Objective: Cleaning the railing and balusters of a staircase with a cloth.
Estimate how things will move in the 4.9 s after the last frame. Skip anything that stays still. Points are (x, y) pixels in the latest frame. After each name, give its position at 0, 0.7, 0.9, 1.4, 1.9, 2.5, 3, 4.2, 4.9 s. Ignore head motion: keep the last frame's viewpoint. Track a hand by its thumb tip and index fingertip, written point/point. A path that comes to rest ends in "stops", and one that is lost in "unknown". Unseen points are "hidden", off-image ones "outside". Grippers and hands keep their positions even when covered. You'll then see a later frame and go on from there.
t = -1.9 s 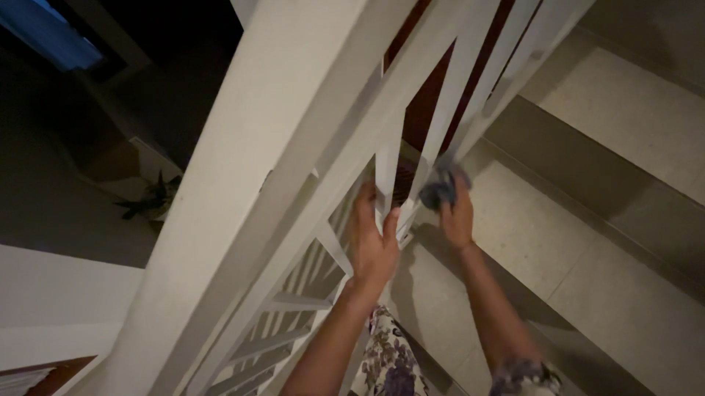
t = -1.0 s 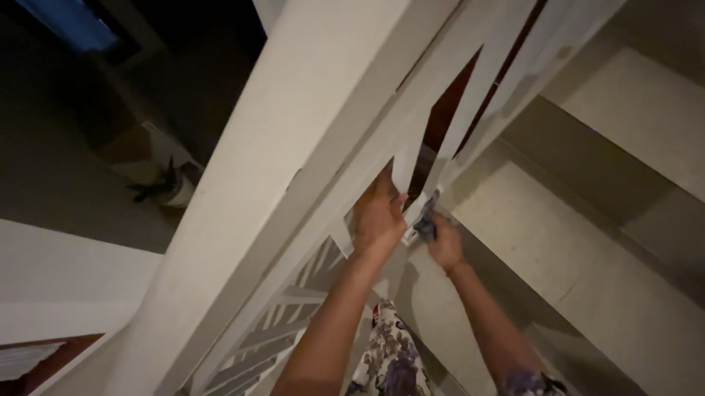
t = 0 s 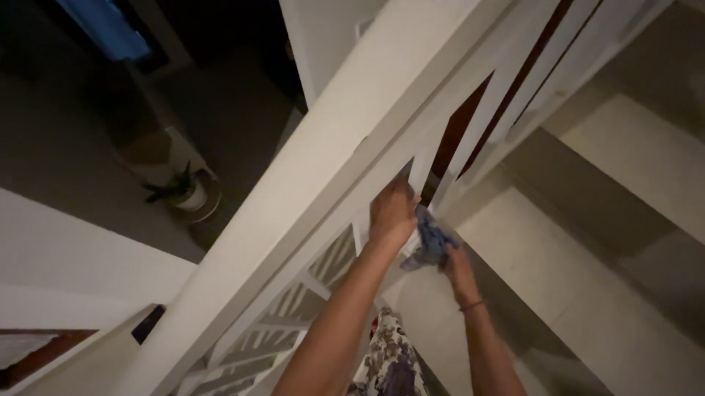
blue cleaning cloth: (430, 242) (431, 155) (421, 201) (442, 172) (423, 206) (420, 238) (418, 256) (414, 260) hidden
left hand: (416, 201)/(406, 171) (373, 244)/(380, 226) (382, 215)/(362, 170) (380, 209)/(376, 174) (372, 213)/(379, 178) (374, 202)/(373, 170) (367, 202)/(379, 169) (362, 210)/(373, 176) (353, 198)/(358, 167)
right hand: (447, 245)/(440, 237) (419, 162)/(457, 118) (406, 200)/(437, 175) (421, 167)/(446, 148) (405, 207)/(416, 189) (426, 230)/(415, 234) (413, 258)/(417, 243) (376, 241)/(388, 222) (322, 189)/(343, 171)

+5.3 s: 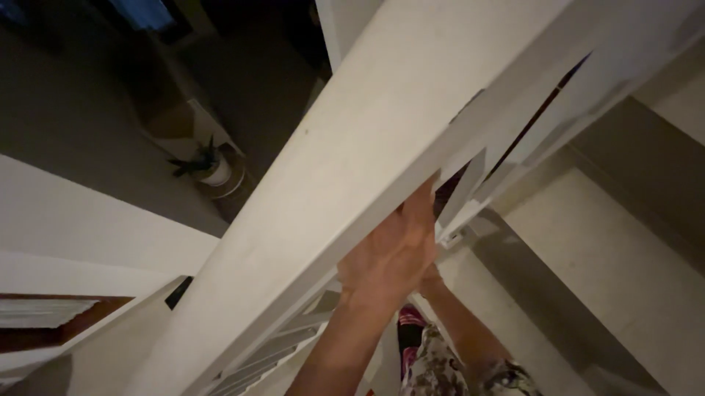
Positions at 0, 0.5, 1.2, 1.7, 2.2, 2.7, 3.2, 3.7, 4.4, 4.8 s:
blue cleaning cloth: hidden hidden hidden (422, 276) (426, 245) (425, 243) (414, 250) hidden hidden hidden
left hand: (416, 181)/(411, 150) (432, 188)/(428, 157) (438, 182)/(448, 145) (452, 201)/(453, 154) (433, 227)/(394, 191) (418, 233)/(395, 191) (420, 223)/(400, 197) (423, 227)/(406, 200) (424, 207)/(414, 187) (420, 189)/(415, 180)
right hand: (385, 216)/(394, 199) (414, 271)/(411, 258) (425, 236)/(421, 224) (421, 272)/(417, 250) (413, 237)/(446, 186) (405, 235)/(416, 216) (395, 238)/(415, 222) (404, 238)/(416, 225) (398, 242)/(405, 216) (396, 236)/(405, 218)

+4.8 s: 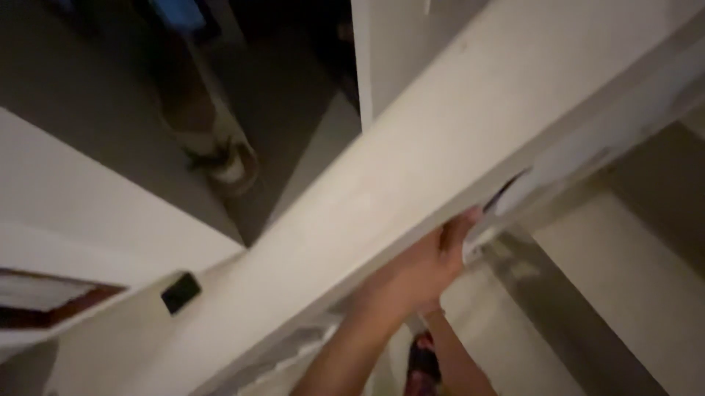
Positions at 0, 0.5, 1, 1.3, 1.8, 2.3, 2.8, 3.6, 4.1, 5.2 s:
blue cleaning cloth: hidden hidden (694, 126) (498, 231) (513, 180) (428, 237) (297, 323) (287, 336) (276, 343) (309, 307)
left hand: (474, 210)/(460, 200) (462, 237)/(455, 224) (449, 252)/(431, 225) (385, 308)/(367, 272) (348, 339)/(310, 305) (344, 344)/(314, 305) (297, 391)/(250, 375) outside/(222, 363) outside/(224, 366) (262, 365)/(236, 343)
right hand: (412, 258)/(422, 240) (419, 277)/(431, 266) (625, 162)/(641, 104) (431, 250)/(423, 219) (464, 220)/(460, 165) (432, 246)/(410, 214) (264, 350)/(248, 325) (266, 366)/(250, 348) (287, 345)/(254, 330) (288, 326)/(265, 301)

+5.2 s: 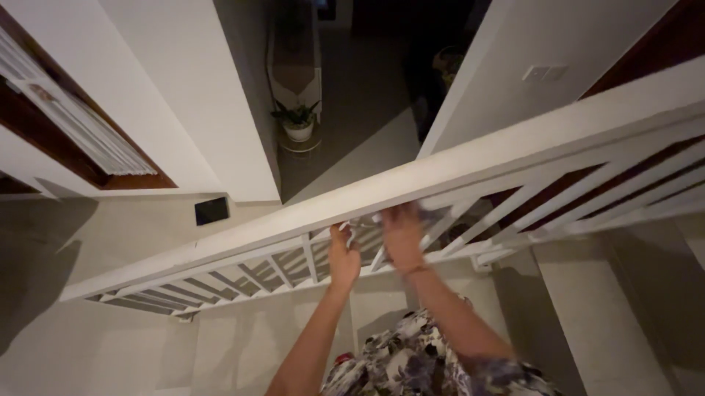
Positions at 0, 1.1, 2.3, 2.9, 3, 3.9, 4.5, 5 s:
blue cleaning cloth: (410, 213) (439, 204) outside (473, 157) (536, 136) (416, 169) (332, 200) (659, 79)
left hand: (354, 243)/(343, 222) (394, 232)/(391, 200) (397, 206)/(389, 183) (391, 203)/(369, 171) (389, 208)/(367, 176) (306, 213)/(302, 180) (309, 183)/(302, 168) (374, 168)/(364, 180)
right hand: (387, 222)/(384, 197) (444, 204)/(436, 183) outside (482, 155)/(477, 137) (534, 133)/(540, 114) (408, 166)/(419, 163) (323, 185)/(330, 185) (623, 72)/(634, 64)

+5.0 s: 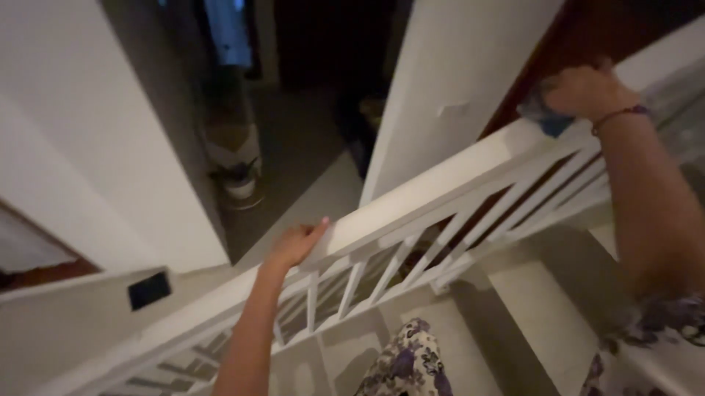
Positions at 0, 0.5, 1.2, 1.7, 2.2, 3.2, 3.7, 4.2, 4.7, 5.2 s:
blue cleaning cloth: (548, 113) (510, 141) (460, 183) (309, 271) (310, 266) (333, 295) (287, 284) (330, 266) (289, 279) (285, 283)
left hand: (325, 222)/(318, 233) (325, 227)/(308, 252) (332, 216)/(316, 232) (328, 215)/(315, 218) (330, 212)/(315, 219) (336, 305)/(313, 291) (296, 283)/(288, 284) (326, 267)/(315, 255) (303, 290)/(294, 273) (297, 299)/(291, 286)
right hand: (520, 111)/(527, 102) (521, 144)/(513, 125) (468, 183)/(485, 167) (313, 272)/(317, 253) (311, 267)/(310, 250) (362, 291)/(346, 276) (391, 200)/(382, 173) (371, 188)/(370, 184) stops

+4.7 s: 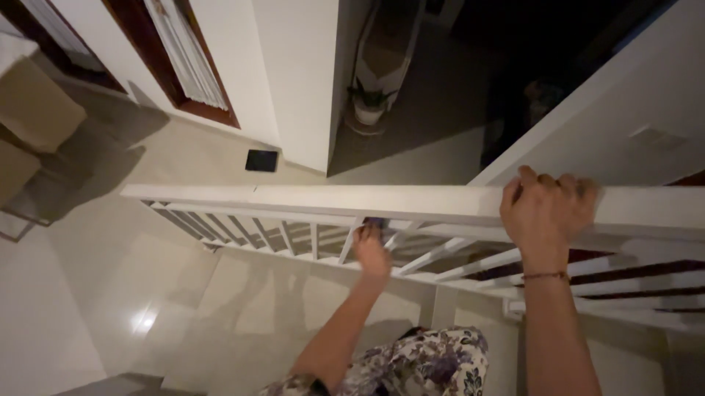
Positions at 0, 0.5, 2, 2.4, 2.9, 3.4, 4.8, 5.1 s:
blue cleaning cloth: (373, 224) (367, 226) (400, 226) (402, 226) (400, 241) (341, 191) (357, 197) (423, 199)
left hand: (381, 241)/(381, 222) (369, 246)/(370, 232) (394, 240)/(399, 221) (406, 245)/(408, 220) (390, 246)/(394, 229) (343, 209)/(348, 185) (396, 190)/(391, 190) (451, 211)/(455, 187)
right hand: (519, 179)/(524, 175) (518, 183)/(520, 178) (473, 186)/(482, 185) (477, 188)/(487, 191) (481, 190)/(491, 194) stops

